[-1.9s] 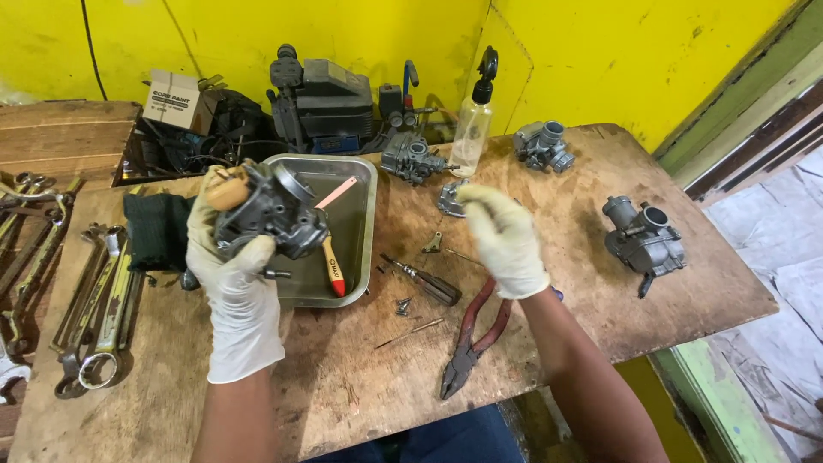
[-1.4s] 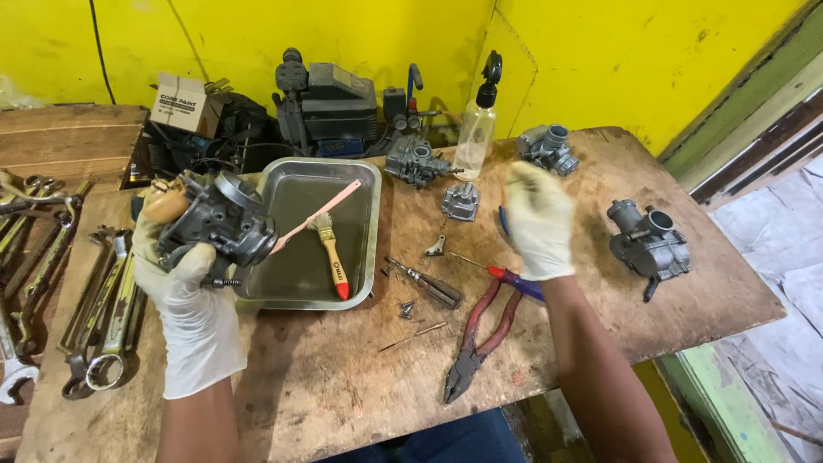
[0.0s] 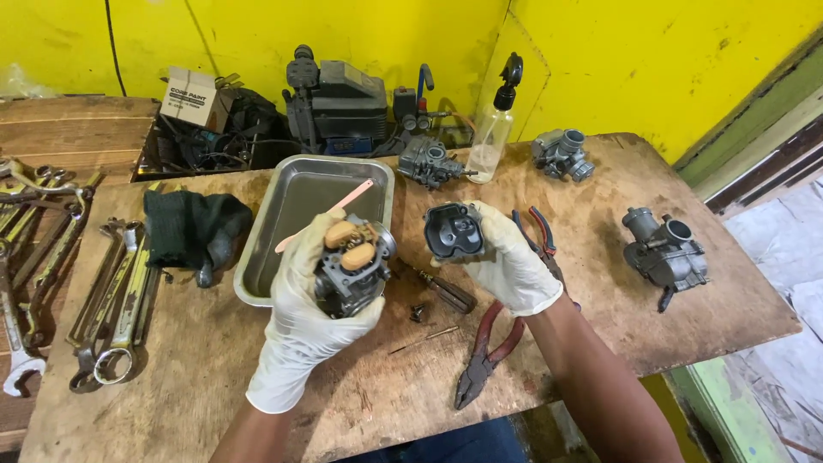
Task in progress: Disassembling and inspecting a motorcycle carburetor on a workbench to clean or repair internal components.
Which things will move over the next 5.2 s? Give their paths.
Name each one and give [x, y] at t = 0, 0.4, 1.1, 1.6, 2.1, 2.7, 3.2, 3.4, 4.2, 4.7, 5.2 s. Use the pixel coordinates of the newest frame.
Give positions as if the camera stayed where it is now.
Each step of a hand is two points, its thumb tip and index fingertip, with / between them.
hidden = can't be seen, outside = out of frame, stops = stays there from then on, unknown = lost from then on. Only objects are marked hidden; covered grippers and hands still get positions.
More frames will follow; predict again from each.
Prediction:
grey carburetor body with tan floats: [352, 268] [380, 282] [414, 309] [413, 308] [414, 307] [416, 310] [417, 312] [417, 312] [429, 358] [434, 363] [430, 353]
metal carburetor float bowl: [454, 233] [447, 240] [451, 247] [456, 247] [458, 247] [457, 249] [460, 249] [463, 249] [456, 289] [457, 308] [449, 303]
left hand: [383, 296]/[332, 215] [403, 317]/[367, 229] [425, 347]/[394, 246] [422, 348]/[392, 247] [424, 347]/[394, 247] [425, 350]/[396, 248] [423, 352]/[397, 248] [425, 353]/[399, 247] [401, 366]/[441, 276] [402, 365]/[445, 276] [415, 364]/[442, 269]
right hand: [486, 220]/[462, 205] [473, 242]/[454, 212] [480, 253]/[455, 219] [485, 255]/[459, 218] [487, 257]/[459, 216] [483, 265]/[460, 218] [481, 266]/[461, 218] [484, 268]/[465, 217] [482, 311]/[451, 255] [487, 323]/[458, 284] [471, 310]/[438, 269]

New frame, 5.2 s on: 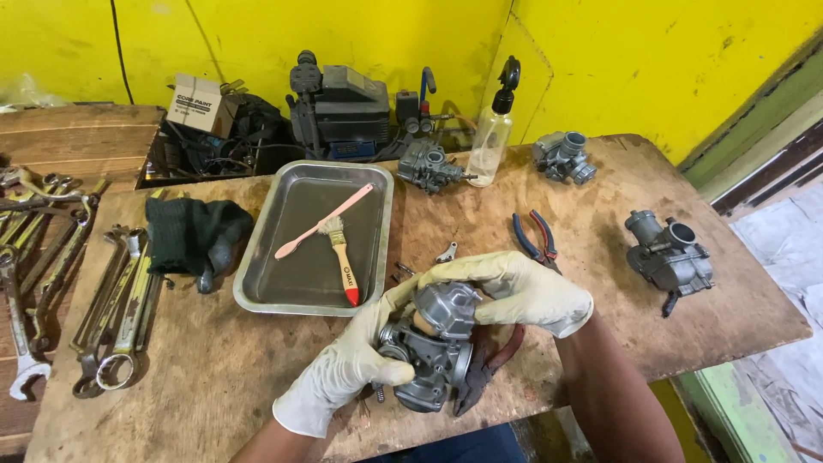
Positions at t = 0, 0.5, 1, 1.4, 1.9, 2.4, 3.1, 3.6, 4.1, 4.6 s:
grey carburetor body with tan floats: [424, 360] [419, 341] [417, 333] [415, 332] [417, 333] [417, 328] [418, 331] [414, 332] [396, 321] [397, 324]
metal carburetor float bowl: [446, 309] [435, 300] [432, 300] [432, 298] [431, 301] [430, 297] [430, 300] [416, 289] [389, 272] [391, 274]
left hand: [407, 372]/[438, 274] [417, 361]/[410, 261] [427, 358]/[401, 260] [427, 360]/[400, 258] [431, 363]/[403, 260] [429, 360]/[401, 259] [428, 364]/[403, 259] [404, 358]/[407, 262] [377, 336]/[384, 254] [374, 331]/[387, 254]
right hand: [468, 316]/[434, 274] [454, 322]/[425, 271] [442, 319]/[417, 270] [449, 321]/[427, 276] [445, 332]/[419, 274] [442, 322]/[418, 264] [444, 322]/[420, 266] [476, 292]/[453, 262] [417, 379]/[414, 262] [399, 361]/[411, 267]

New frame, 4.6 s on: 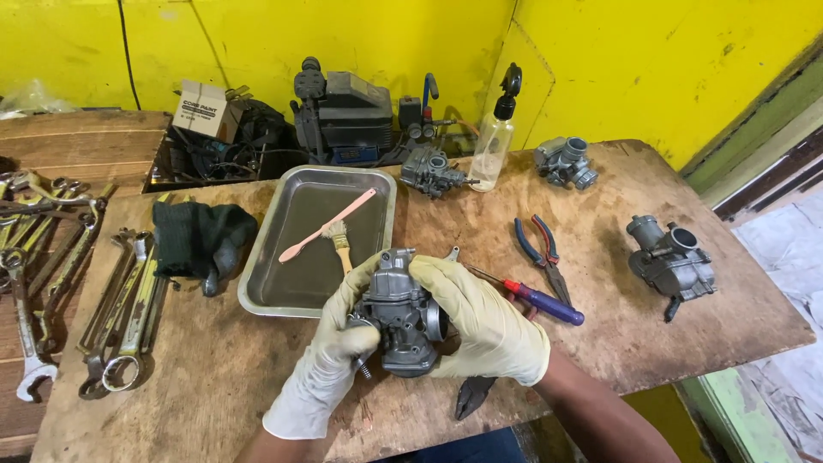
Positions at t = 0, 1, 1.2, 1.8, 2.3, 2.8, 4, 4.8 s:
grey carburetor body with tan floats: [400, 325] [410, 321] [409, 323] [408, 326] [387, 309] [372, 336] [375, 307] [345, 339]
metal carburetor float bowl: [393, 277] [408, 265] [407, 266] [406, 271] [400, 256] [405, 281] [384, 251] [393, 287]
left hand: [377, 333]/[390, 257] [378, 231]/[407, 251] [394, 234]/[414, 252] [382, 258]/[396, 239] [387, 226]/[426, 234] [387, 255]/[407, 228] [383, 321]/[376, 247] [276, 358]/[350, 290]
right hand: [402, 363]/[414, 269] [419, 372]/[431, 255] [413, 365]/[434, 256] [414, 368]/[424, 259] [405, 378]/[445, 238] [376, 397]/[429, 302] [388, 362]/[412, 291] [369, 395]/[416, 353]

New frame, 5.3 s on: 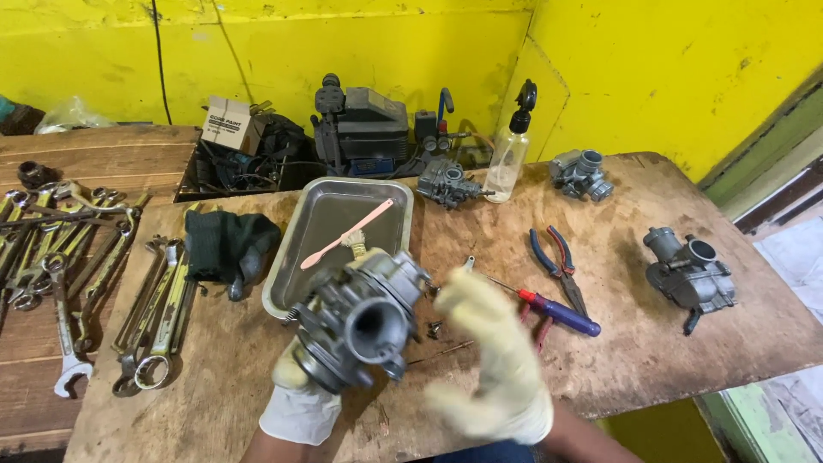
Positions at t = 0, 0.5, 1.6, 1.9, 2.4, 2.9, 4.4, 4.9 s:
grey carburetor body with tan floats: [356, 328] [207, 299] [397, 338] [404, 342] [403, 324] [418, 329] [422, 344] [425, 340]
metal carburetor float bowl: [396, 274] [243, 237] [422, 291] [425, 295] [429, 279] [421, 279] [419, 298] [423, 291]
left hand: [298, 388]/[344, 342] [305, 418]/[348, 370] outside/[390, 416] [363, 421]/[404, 339] [398, 380]/[410, 270] [443, 364]/[403, 281] [422, 345]/[410, 321] [445, 368]/[409, 303]
right hand: [431, 380]/[453, 310] [515, 212]/[530, 171] [423, 402]/[434, 324] [415, 400]/[434, 320] [424, 364]/[458, 261] [429, 381]/[438, 264] [429, 351]/[445, 285] [433, 356]/[443, 280]

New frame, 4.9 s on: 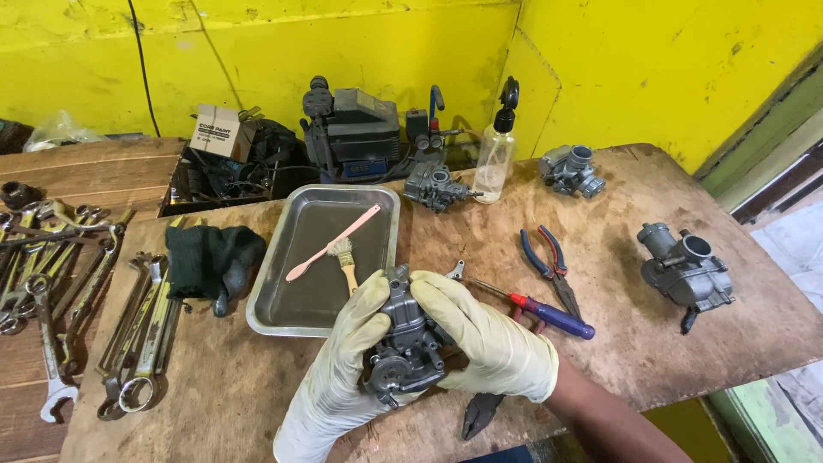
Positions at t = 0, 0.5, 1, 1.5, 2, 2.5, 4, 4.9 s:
grey carburetor body with tan floats: [404, 352] [405, 351] [404, 348] [282, 304] [274, 296] [316, 303] [404, 345] [402, 361]
metal carburetor float bowl: [401, 302] [403, 301] [403, 298] [257, 258] [245, 250] [300, 257] [398, 295] [401, 321]
small metal screw: hidden hidden hidden [424, 338] hidden hidden [442, 282] [426, 317]
left hand: [427, 380]/[382, 318] [431, 379]/[386, 316] [425, 366]/[385, 317] [266, 296]/[248, 254] [331, 322]/[225, 276] [342, 321]/[282, 260] [422, 361]/[382, 322] [387, 359]/[393, 358]
right hand: [415, 368]/[420, 290] [419, 371]/[421, 289] [412, 362]/[422, 276] [479, 260]/[474, 232] [445, 323]/[416, 334] [437, 337]/[429, 342] [454, 288]/[452, 282] [437, 324]/[433, 321]

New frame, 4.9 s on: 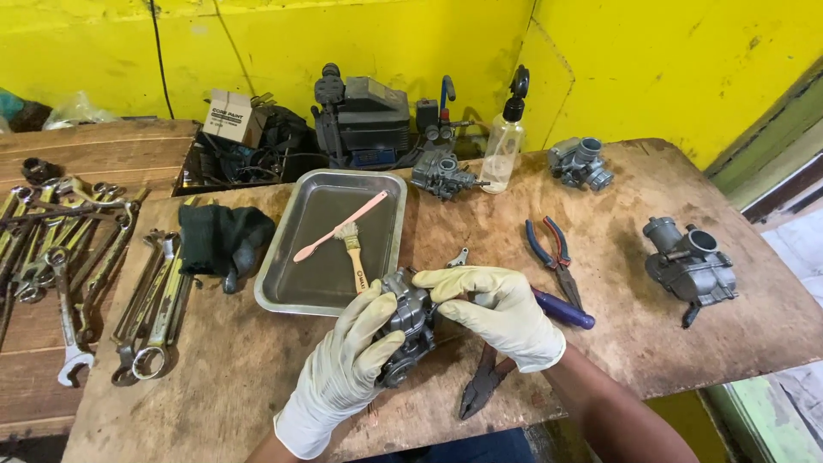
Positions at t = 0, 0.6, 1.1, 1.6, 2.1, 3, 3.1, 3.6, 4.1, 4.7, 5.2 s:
grey carburetor body with tan floats: [405, 341] [395, 350] [351, 364] [315, 385] [324, 384] [321, 381] [320, 382] [320, 385] [329, 402] [328, 412] [333, 406]
metal carburetor float bowl: [405, 302] [391, 312] [335, 325] [295, 349] [307, 347] [307, 344] [306, 346] [309, 349] [322, 370] [319, 378] [323, 384]
small dark screw: [406, 283] [406, 283] [406, 283] [410, 279] [415, 275] [409, 285] [409, 285] [370, 326] [343, 344] [337, 355] [340, 358]
left hand: [390, 339]/[396, 336] [387, 347]/[389, 342] [375, 377]/[332, 362] [343, 398]/[286, 383] [352, 393]/[299, 378] [363, 411]/[294, 367] [361, 411]/[295, 368] [343, 423]/[298, 376] [344, 427]/[311, 405] [355, 452]/[311, 411] [337, 432]/[313, 430]
right hand: [441, 306]/[436, 302] [436, 311]/[413, 309] [462, 265]/[446, 253] [411, 278]/[414, 276] [420, 279]/[416, 274] [414, 283]/[410, 278] [414, 284]/[410, 280] [378, 325]/[376, 319] [354, 345]/[347, 332] [351, 356]/[346, 348] [351, 358]/[344, 350]

